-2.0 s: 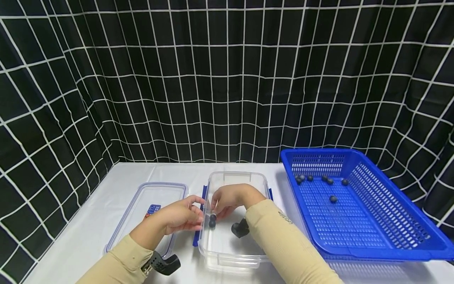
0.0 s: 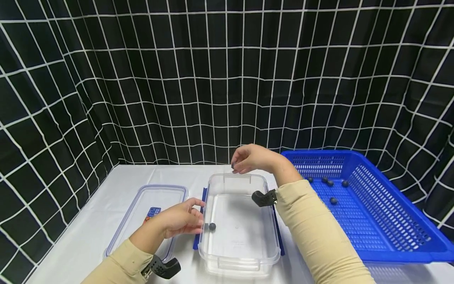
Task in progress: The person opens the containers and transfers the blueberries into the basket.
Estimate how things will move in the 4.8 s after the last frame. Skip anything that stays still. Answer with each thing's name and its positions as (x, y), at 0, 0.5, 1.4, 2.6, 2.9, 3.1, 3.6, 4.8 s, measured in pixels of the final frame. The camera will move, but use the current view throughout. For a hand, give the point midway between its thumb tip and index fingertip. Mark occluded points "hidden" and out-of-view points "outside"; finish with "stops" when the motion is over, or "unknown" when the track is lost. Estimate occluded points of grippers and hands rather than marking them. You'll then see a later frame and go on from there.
dark blueberry: (233, 166) (275, 157) (332, 171) (315, 179) stops
right hand: (244, 165) (281, 157) (333, 168) (342, 172) (339, 163) (337, 155) (307, 147) (225, 184)

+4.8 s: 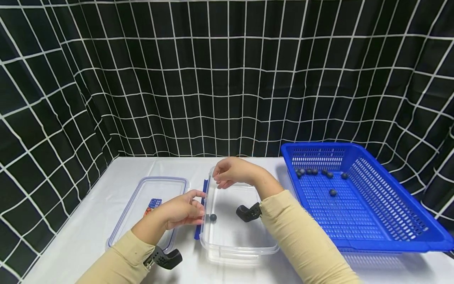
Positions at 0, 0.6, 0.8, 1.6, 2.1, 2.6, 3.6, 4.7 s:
dark blueberry: (213, 217) (213, 217) (213, 217) (213, 217) (214, 234) (212, 225) (214, 198) (306, 158)
right hand: (227, 177) (229, 198) (231, 204) (231, 211) (229, 223) (227, 215) (224, 193) (306, 156)

